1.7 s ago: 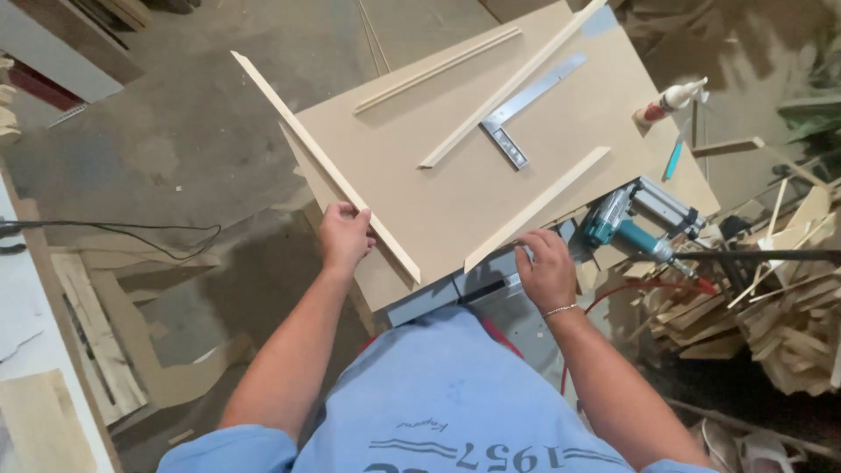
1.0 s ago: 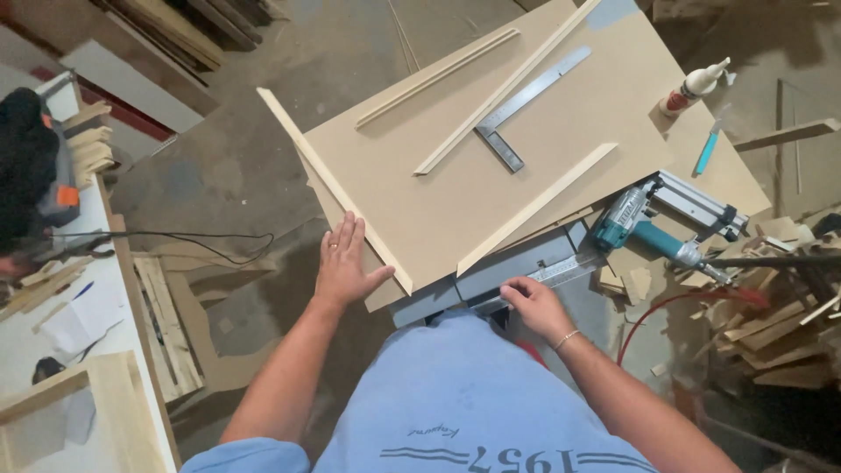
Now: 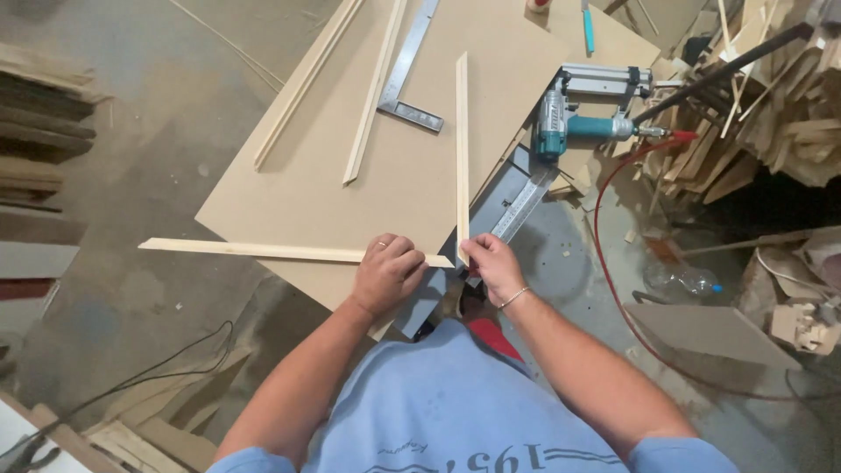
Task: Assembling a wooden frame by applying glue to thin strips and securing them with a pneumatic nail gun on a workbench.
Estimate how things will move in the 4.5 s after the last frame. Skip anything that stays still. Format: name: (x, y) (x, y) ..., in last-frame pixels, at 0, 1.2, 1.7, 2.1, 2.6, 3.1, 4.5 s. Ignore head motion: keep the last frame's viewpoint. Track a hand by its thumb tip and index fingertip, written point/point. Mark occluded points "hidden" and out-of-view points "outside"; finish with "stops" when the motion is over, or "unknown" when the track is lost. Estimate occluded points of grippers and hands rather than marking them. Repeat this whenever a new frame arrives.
long mitered wooden strip: (296, 252) (301, 221) (298, 222) (301, 222) (302, 222) (302, 222) (296, 218)
short mitered wooden strip: (463, 158) (474, 141) (472, 139) (467, 141) (465, 141) (465, 141) (465, 148)
left hand: (426, 263)/(419, 263) (442, 254)/(432, 248) (438, 246)/(433, 243) (442, 251)/(454, 223) (444, 253)/(454, 223) stops
right hand: (463, 243)/(466, 249) (461, 233)/(461, 237) (458, 223)/(459, 227) (457, 223)/(457, 227) (455, 227)/(455, 230) (455, 227)/(455, 232) (458, 234)/(456, 238)

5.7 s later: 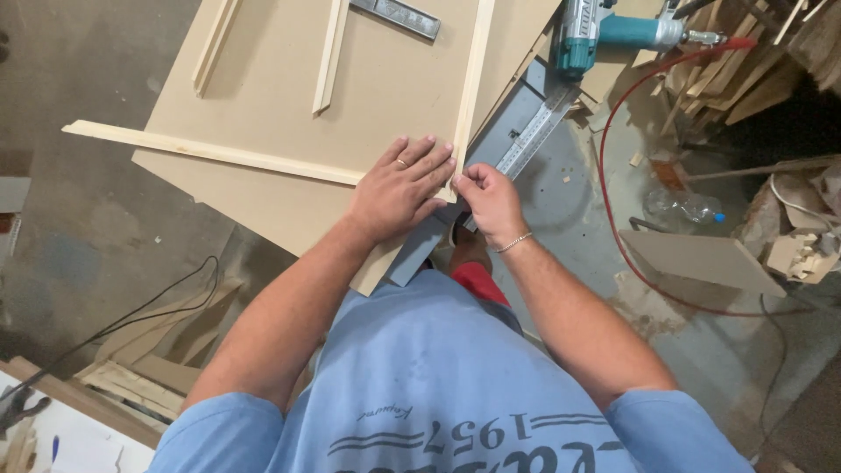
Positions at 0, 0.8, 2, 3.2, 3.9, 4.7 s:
right hand: (457, 175)/(457, 179) (454, 187)/(455, 191) (454, 188)/(453, 193) (451, 185)/(454, 199) (449, 188)/(454, 200) (596, 59)/outside

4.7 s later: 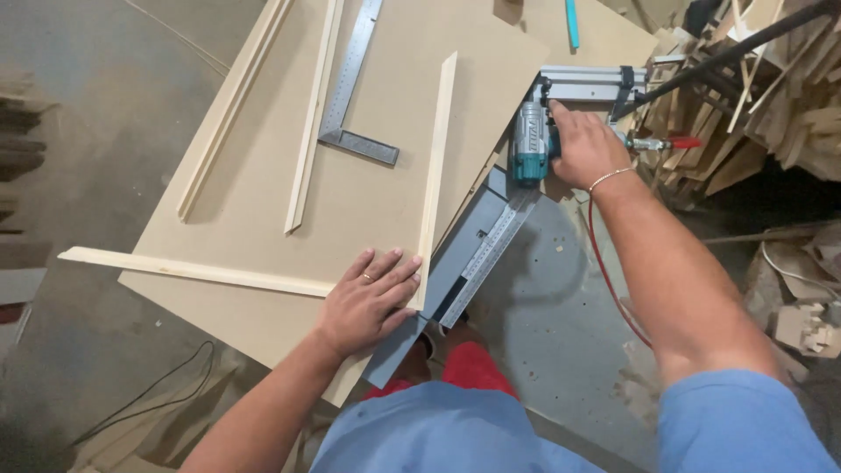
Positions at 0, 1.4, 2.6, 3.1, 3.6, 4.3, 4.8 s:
long mitered wooden strip: (240, 279) (290, 281) (289, 281) (293, 281) (292, 281) (288, 281) (233, 283)
short mitered wooden strip: (434, 177) (436, 193) (433, 199) (435, 198) (434, 198) (436, 194) (438, 179)
teal and silver pneumatic nail gun: (562, 122) (512, 351) (503, 344) (505, 345) (503, 346) (511, 349) (567, 296)
right hand: (558, 161)/(556, 106) (510, 347)/(505, 376) (500, 336)/(498, 371) (502, 339)/(501, 372) (500, 337)/(501, 372) (511, 343)/(509, 374) (567, 339)/(581, 285)

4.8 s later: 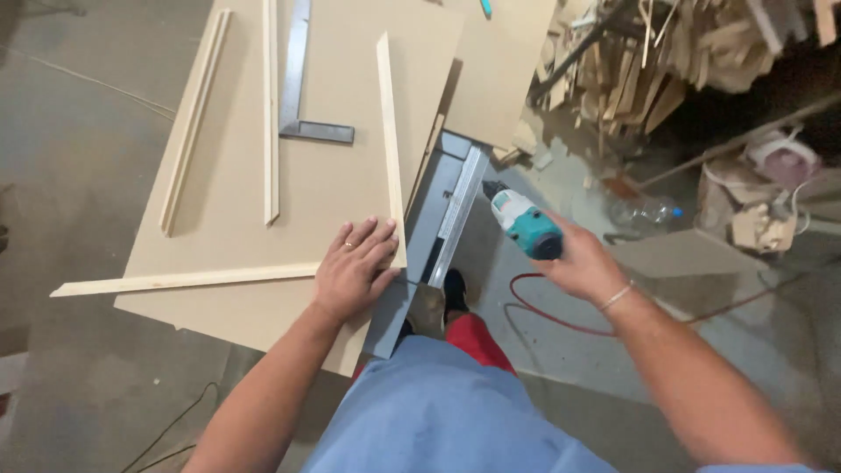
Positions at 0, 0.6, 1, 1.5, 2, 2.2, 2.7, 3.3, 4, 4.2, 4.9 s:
long mitered wooden strip: (227, 276) (225, 270) (214, 274) (221, 284) (230, 280) (223, 279) (224, 275) (234, 271) (248, 279) (257, 276) (262, 274)
short mitered wooden strip: (392, 148) (393, 141) (387, 139) (375, 148) (380, 152) (383, 145) (395, 146) (402, 150) (402, 171) stops
teal and silver pneumatic nail gun: (528, 226) (497, 86) (482, 98) stops
left hand: (399, 272)/(397, 240) (391, 262)/(398, 238) (378, 266)/(386, 232) (386, 268)/(344, 232) (388, 266)/(347, 230) (389, 267)/(349, 227) (391, 270)/(364, 233) (393, 271)/(369, 235) (394, 283)/(370, 245) stops
right hand: (536, 262)/(537, 213) (504, 101)/(478, 81) (497, 132)/(477, 85) (421, 268)/(399, 260) (443, 259)/(425, 249) (436, 252)/(418, 255) (429, 254)/(413, 260) (438, 265)/(419, 268) (421, 270)/(405, 267) stops

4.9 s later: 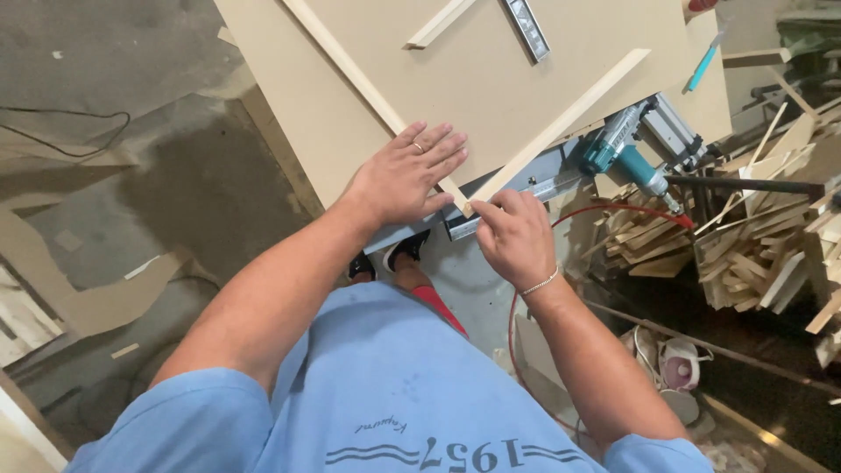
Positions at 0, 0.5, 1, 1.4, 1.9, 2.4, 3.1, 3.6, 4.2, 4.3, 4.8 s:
long mitered wooden strip: (357, 79) (335, 50) (339, 28) (372, 81) (388, 99) (395, 120) (399, 126) stops
short mitered wooden strip: (559, 127) (560, 129) (567, 134) (567, 129) (530, 180) (515, 187) stops
small knife with teal handle: (708, 56) (708, 56) (708, 56) (723, 51) (607, 124) (488, 182) (487, 184) (487, 180) stops
left hand: (453, 203)/(464, 155) (452, 194)/(466, 157) (461, 192)/(455, 140) (445, 176)/(426, 134) (432, 179)/(414, 132) stops
right hand: (485, 218)/(475, 206) (578, 190)/(582, 189) (693, 87)/(709, 86) (706, 64)/(711, 61) (614, 126)/(602, 121) (497, 171)/(494, 168) (496, 174)/(488, 170) (493, 172)/(486, 170) (500, 168)/(491, 166) (496, 169)/(490, 165) (491, 172)/(484, 169)

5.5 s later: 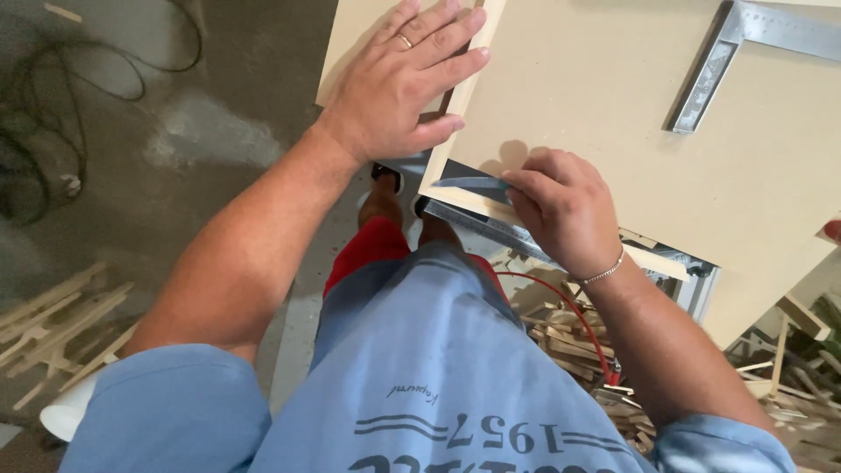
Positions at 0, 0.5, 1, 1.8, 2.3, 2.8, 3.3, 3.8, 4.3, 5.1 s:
long mitered wooden strip: (482, 38) (482, 39) (482, 39) (480, 40) (479, 41) (478, 41) outside outside outside outside
short mitered wooden strip: (519, 217) (518, 218) (528, 221) (514, 217) (512, 218) (509, 218) (542, 229) (564, 236) (550, 229) (574, 203)
small knife with teal handle: (501, 184) (500, 183) (505, 178) (495, 193) (492, 189) (490, 190) (665, 164) (673, 166) stops
left hand: (460, 123)/(484, 56) (460, 124)/(484, 56) (460, 123)/(484, 55) (459, 124)/(483, 57) (458, 124)/(481, 56) (457, 123)/(479, 58) (457, 119)/(487, 53) (457, 134)/(486, 51) (459, 130)/(486, 45) (470, 98)/outside
right hand: (512, 185)/(506, 176) (510, 184)/(507, 175) (519, 181)/(515, 171) (508, 180)/(500, 180) (507, 190)/(498, 189) (502, 188)/(493, 188) (684, 177)/(691, 163) (443, 212)/(442, 208) (431, 197)/(434, 194) (474, 167)/(465, 174)

